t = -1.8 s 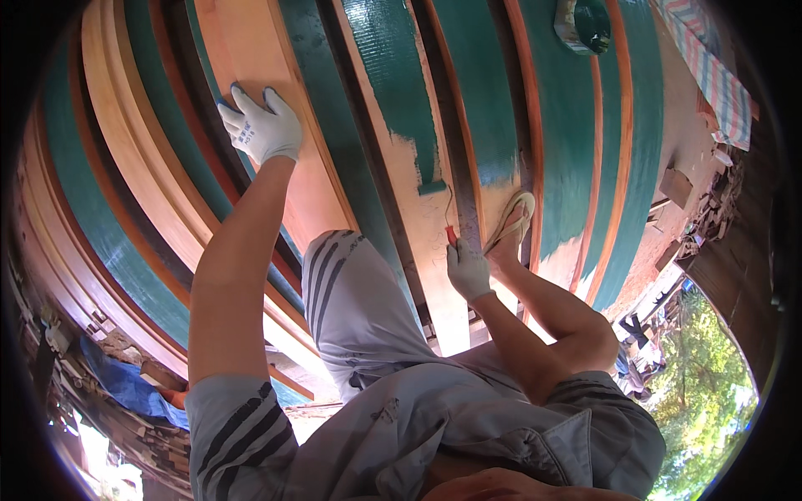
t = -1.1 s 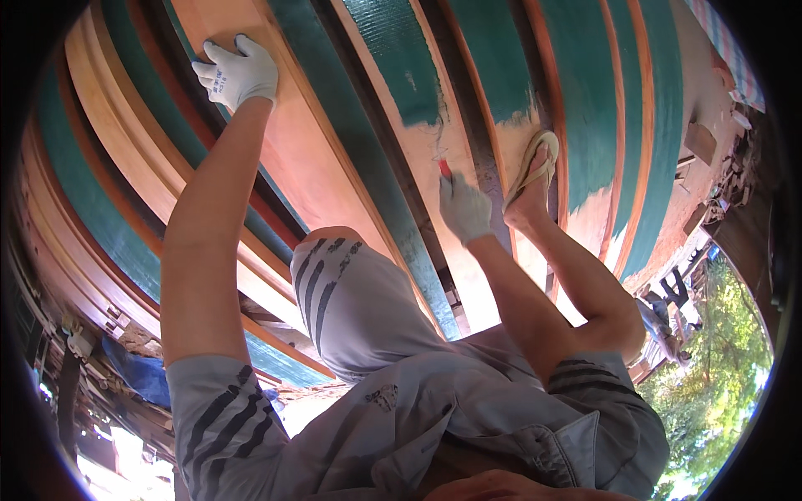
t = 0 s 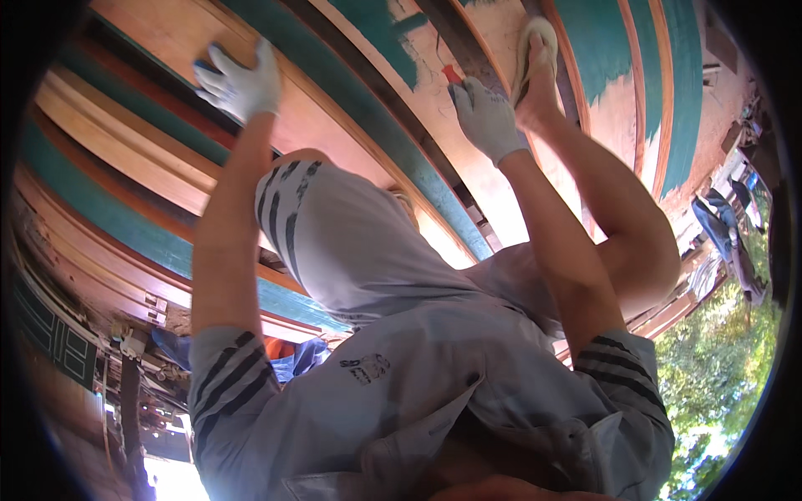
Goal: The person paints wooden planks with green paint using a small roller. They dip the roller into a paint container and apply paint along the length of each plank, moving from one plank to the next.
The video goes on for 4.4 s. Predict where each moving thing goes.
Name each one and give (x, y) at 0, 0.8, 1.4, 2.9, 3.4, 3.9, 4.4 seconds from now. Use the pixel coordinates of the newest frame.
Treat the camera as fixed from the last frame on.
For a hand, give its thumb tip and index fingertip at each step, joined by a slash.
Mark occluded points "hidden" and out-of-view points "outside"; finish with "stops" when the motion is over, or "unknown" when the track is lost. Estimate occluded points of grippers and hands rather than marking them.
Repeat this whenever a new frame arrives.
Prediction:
small paint roller with red handle: (436, 50) (402, 40) outside outside outside (432, 77) (417, 29)
left hand: (266, 40)/(207, 44) (298, 88)/(240, 80) (283, 79)/(251, 68) (251, 61)/(214, 58) (248, 58)/(212, 56) stops
right hand: (448, 86)/(459, 89) (430, 68)/(439, 71) outside outside outside (445, 113)/(459, 116) (431, 63)/(443, 66)

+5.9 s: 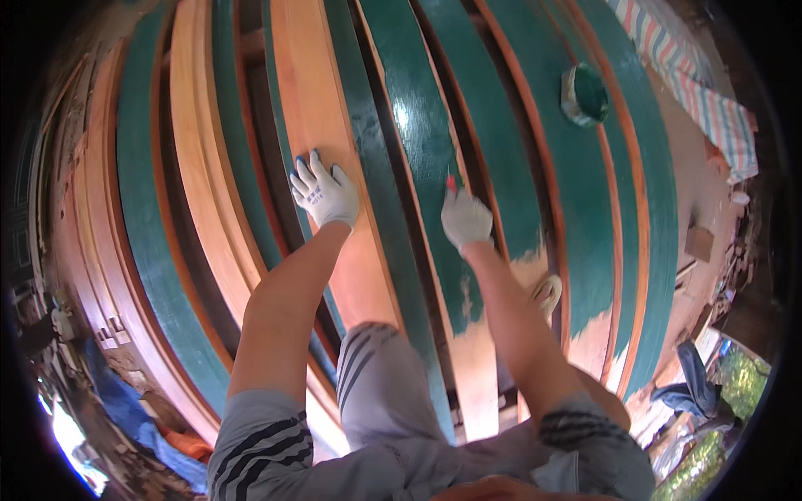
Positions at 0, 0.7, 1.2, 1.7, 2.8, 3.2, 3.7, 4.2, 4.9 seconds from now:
small paint roller with red handle: (447, 170) (380, 6) outside outside outside (402, 67) (402, 66) (409, 79) (420, 132)
left hand: (332, 167)/(310, 153) (303, 64)/(277, 62) (311, 74)/(284, 69) (314, 72)/(287, 65) (312, 72)/(285, 65) (309, 72)/(282, 64) (308, 65)/(282, 60) (306, 59)/(280, 54) (298, 55)/(276, 48)
right hand: (447, 192)/(454, 203) (383, 19)/(389, 31) outside outside (380, 7)/(390, 17) (407, 82)/(416, 90) (408, 86)/(418, 93) (413, 105)/(424, 112) (425, 160)/(435, 167)

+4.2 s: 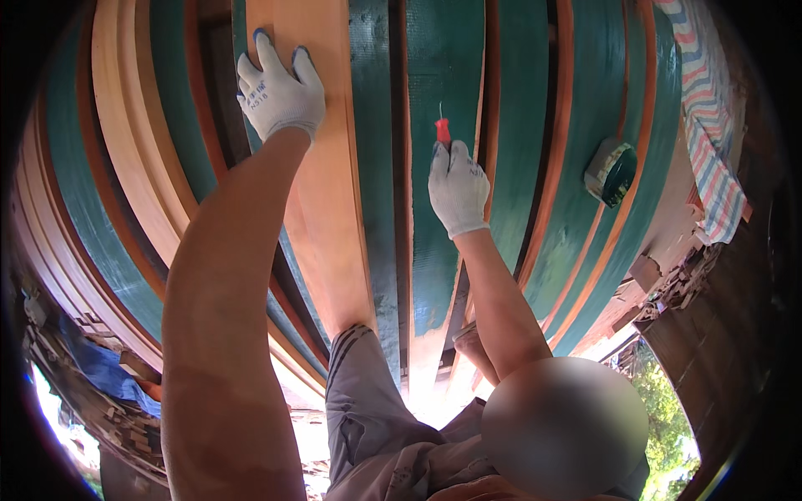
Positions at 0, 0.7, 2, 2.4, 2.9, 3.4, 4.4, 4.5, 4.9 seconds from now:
small paint roller with red handle: (441, 111) (433, 185) (426, 331) (427, 324) (439, 343) (466, 304) (482, 248) (483, 250) (458, 251)
left hand: (299, 53)/(257, 35) (286, 43)/(249, 25) (328, 237)/(312, 220) (327, 235)/(310, 218) (338, 239)/(322, 218) (346, 247)/(330, 224) (337, 249)/(322, 228) (336, 249)/(321, 228) (328, 248)/(314, 229)
right hand: (437, 157)/(446, 166) (430, 216)/(438, 222) (424, 349)/(430, 350) (423, 344)/(429, 345) (436, 362)/(438, 360) (452, 317)/(450, 321) (476, 269)/(480, 269) (477, 270)/(482, 269) (463, 275)/(471, 268)

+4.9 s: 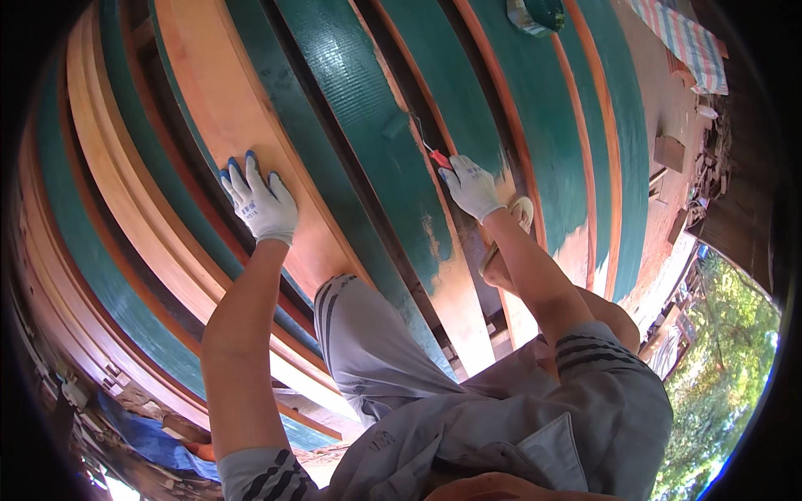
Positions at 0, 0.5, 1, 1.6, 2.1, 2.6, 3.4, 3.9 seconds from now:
left hand: (272, 175)/(250, 154) (269, 176)/(249, 155) (264, 163)/(245, 148) (247, 69)/(215, 59) (252, 78)/(222, 65) (249, 79)/(218, 64) (243, 66)/(212, 52) (236, 57)/(205, 52)
right hand: (443, 169)/(451, 162) (446, 173)/(450, 162) (450, 157)/(459, 132) outside outside outside (353, 67)/(312, 63) (342, 45)/(311, 48)

